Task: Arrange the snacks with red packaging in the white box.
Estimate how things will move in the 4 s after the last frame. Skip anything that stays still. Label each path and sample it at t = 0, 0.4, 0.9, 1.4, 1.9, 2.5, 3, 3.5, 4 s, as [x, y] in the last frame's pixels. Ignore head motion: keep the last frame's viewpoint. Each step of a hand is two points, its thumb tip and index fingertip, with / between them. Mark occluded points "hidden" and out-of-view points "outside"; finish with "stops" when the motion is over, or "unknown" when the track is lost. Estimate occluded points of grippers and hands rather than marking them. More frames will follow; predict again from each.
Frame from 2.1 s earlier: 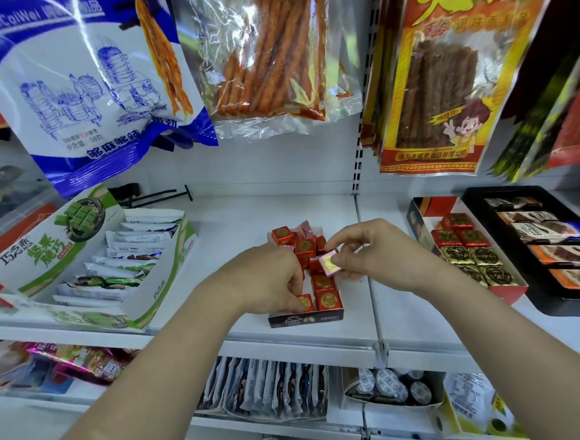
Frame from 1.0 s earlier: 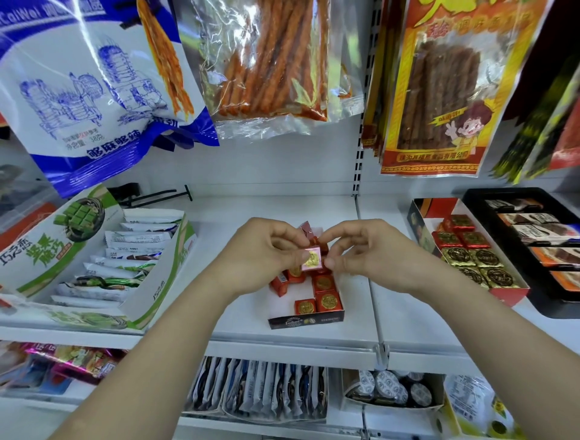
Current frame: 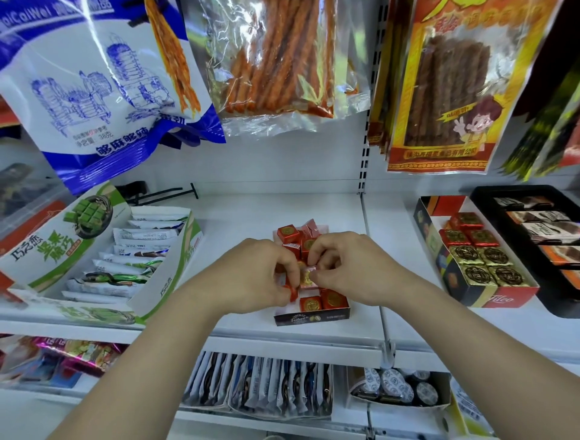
pink wrapped chocolate cube: [308, 277] [308, 277] [305, 283] [329, 248] [331, 244] [333, 237] [333, 234] [321, 248] [319, 255]
red wrapped chocolate cube: [291, 290] [291, 306] stops
red wrapped chocolate cube: [300, 269] [299, 268] [298, 266] [301, 274] [308, 284] stops
red wrapped chocolate cube: hidden hidden hidden hidden hidden hidden hidden [291, 259] [290, 281]
left hand: [292, 295]/[300, 288] [294, 307]/[298, 298] [295, 274]/[306, 256] [306, 277]/[304, 264] [309, 277]/[315, 270] [326, 254]/[322, 248] [336, 255]/[329, 251] [296, 267]/[302, 255] [291, 284]/[288, 273]
right hand: [308, 274]/[307, 266] [309, 274]/[306, 267] [309, 277]/[306, 271] [339, 243]/[323, 236] [326, 252]/[322, 249] [328, 236]/[324, 236] [328, 235]/[331, 226] [319, 251]/[318, 252] [317, 260]/[317, 249]

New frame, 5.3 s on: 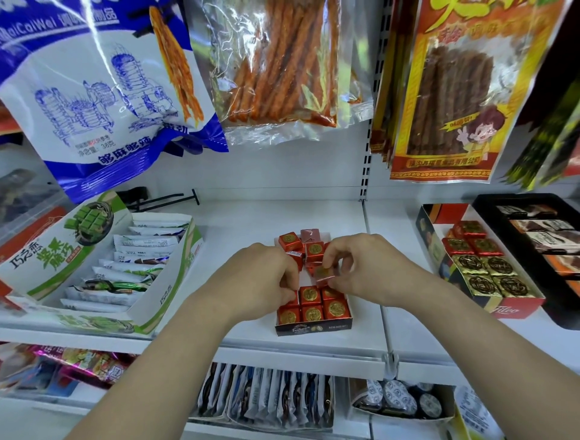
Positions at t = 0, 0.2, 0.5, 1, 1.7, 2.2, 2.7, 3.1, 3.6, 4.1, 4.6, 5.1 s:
pink wrapped chocolate cube: [324, 273] [334, 249] [350, 238] [341, 236] hidden hidden hidden hidden hidden hidden hidden hidden
red wrapped chocolate cube: hidden hidden hidden hidden [315, 256] [322, 257] [325, 265] [332, 288] stops
red wrapped chocolate cube: hidden hidden hidden hidden hidden hidden [308, 277] [308, 277] [308, 277] [308, 274] [312, 308] [313, 311]
left hand: [295, 290]/[299, 286] [307, 255]/[316, 240] [337, 255]/[332, 232] [337, 269]/[336, 251] [320, 272]/[322, 255] [328, 270]/[331, 247] [325, 270]/[325, 253] [334, 282]/[341, 273] [311, 261]/[323, 250] [309, 274]/[316, 259] [315, 303]/[323, 295] [310, 319]/[321, 302]
right hand: [323, 280]/[323, 269] [325, 248]/[334, 246] [347, 239]/[351, 230] [343, 241]/[341, 223] [330, 257]/[315, 247] [319, 248]/[318, 247] [332, 243]/[335, 246] [338, 256]/[334, 262] [328, 288]/[325, 273] [322, 288]/[320, 275] [323, 291]/[315, 278] [329, 308]/[313, 276]

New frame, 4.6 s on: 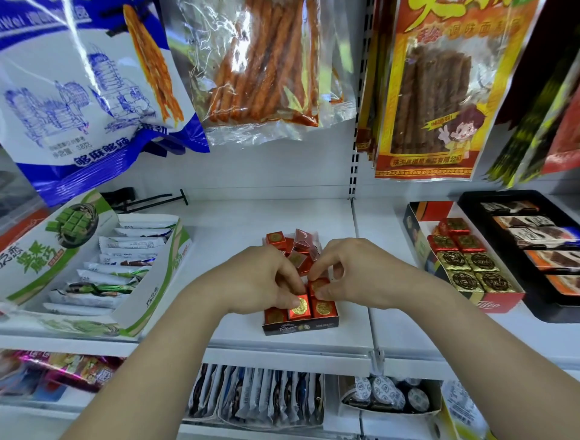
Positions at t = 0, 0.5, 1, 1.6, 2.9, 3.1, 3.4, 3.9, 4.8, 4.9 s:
red wrapped chocolate cube: hidden hidden [276, 273] hidden [296, 285] stops
red wrapped chocolate cube: [276, 239] [276, 239] [276, 239] [276, 239] [276, 239] [276, 239] [276, 239] [276, 239] [275, 225] [283, 233]
left hand: [302, 301]/[310, 293] [297, 318]/[308, 301] [277, 261]/[280, 258] [293, 269]/[270, 262] [300, 274]/[304, 271] [299, 277]/[306, 278] [299, 283]/[302, 275] [288, 296]/[304, 277] [274, 223]/[284, 219] [282, 235]/[292, 230]
right hand: [310, 290]/[302, 277] [316, 307]/[300, 275] [310, 255]/[308, 247] [290, 265]/[282, 256] [312, 257]/[304, 243] [312, 254]/[304, 240] [313, 255]/[303, 239] [312, 258]/[309, 240] [295, 222]/[288, 222] [291, 215]/[285, 227]

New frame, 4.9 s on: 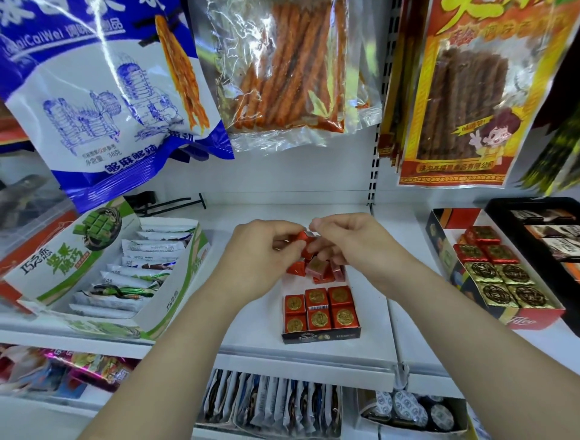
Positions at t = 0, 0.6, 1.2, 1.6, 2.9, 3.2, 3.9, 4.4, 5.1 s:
red wrapped chocolate cube: [304, 239] [293, 312] [295, 320] stops
red wrapped chocolate cube: [296, 268] [296, 268] [296, 268] [296, 268] [294, 297] stops
left hand: [302, 242]/[312, 236] [308, 320]/[310, 296] [303, 319]/[309, 306] [299, 311]/[306, 306] [303, 302]/[299, 290] [300, 302]/[303, 294] [296, 298]/[307, 288] [329, 265]/[314, 261] [305, 265]/[320, 268]
right hand: [312, 222]/[305, 234] [306, 284]/[300, 276] [305, 321]/[292, 298] [307, 309]/[295, 281] [308, 280]/[301, 280] [306, 296]/[300, 290] [339, 248]/[332, 247] [332, 268]/[329, 254] [325, 271]/[326, 254]

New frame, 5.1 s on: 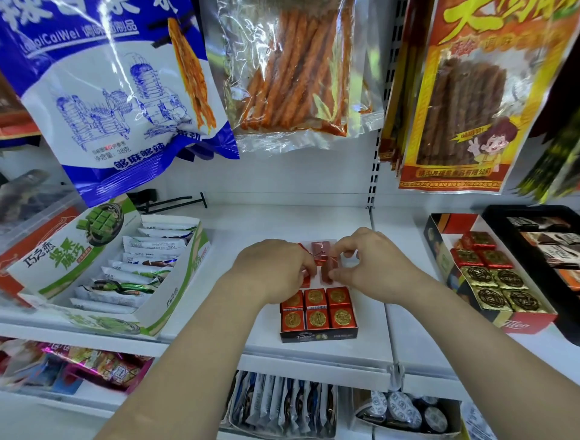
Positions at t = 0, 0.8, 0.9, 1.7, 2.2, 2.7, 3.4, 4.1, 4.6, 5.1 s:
pink wrapped chocolate cube: hidden [325, 256] [323, 253] [326, 251] [328, 254] [326, 242] [324, 250] [331, 269] [334, 278] [334, 278]
left hand: [304, 265]/[319, 269] [323, 248]/[316, 243] [332, 245]/[322, 242] [331, 264]/[330, 254] [337, 265]/[324, 261] [340, 243]/[303, 263] [327, 268]/[331, 241] [328, 283]/[336, 258] [313, 273]/[339, 262] [298, 278]/[307, 264]
right hand: [324, 271]/[325, 256] [328, 262]/[326, 248] [326, 263]/[323, 249] [332, 263]/[330, 247] [331, 267]/[324, 232] [330, 256]/[313, 229] [323, 264]/[323, 249] [348, 253]/[341, 250] [347, 259]/[337, 257] [329, 263]/[320, 263]

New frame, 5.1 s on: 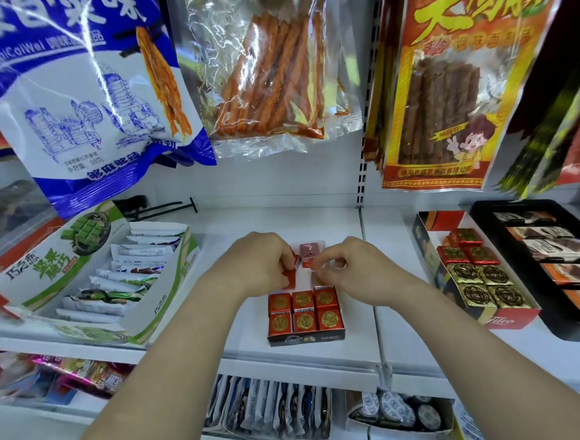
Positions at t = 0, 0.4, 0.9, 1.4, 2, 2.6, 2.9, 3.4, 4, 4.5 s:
red wrapped chocolate cube: [289, 279] [296, 275] [294, 278] [298, 284] stops
red wrapped chocolate cube: hidden [292, 251] [292, 251] [292, 251] [288, 252] [288, 252] [289, 251] [286, 275] [284, 284] [281, 286]
left hand: [286, 281]/[296, 267] [298, 272]/[296, 269] [293, 268]/[299, 270] [293, 280]/[300, 271] [293, 255]/[292, 239] [291, 258]/[296, 242] [288, 245]/[295, 239] [279, 262]/[295, 263] [275, 271]/[289, 274] [284, 257]/[295, 256]
right hand: [317, 265]/[307, 265] [320, 259]/[311, 257] [306, 265]/[297, 265] [303, 261]/[300, 274] [320, 249]/[309, 251] [315, 255]/[298, 245] [316, 247]/[301, 244] [301, 263]/[288, 268] [301, 269]/[289, 271] [319, 241]/[304, 241]

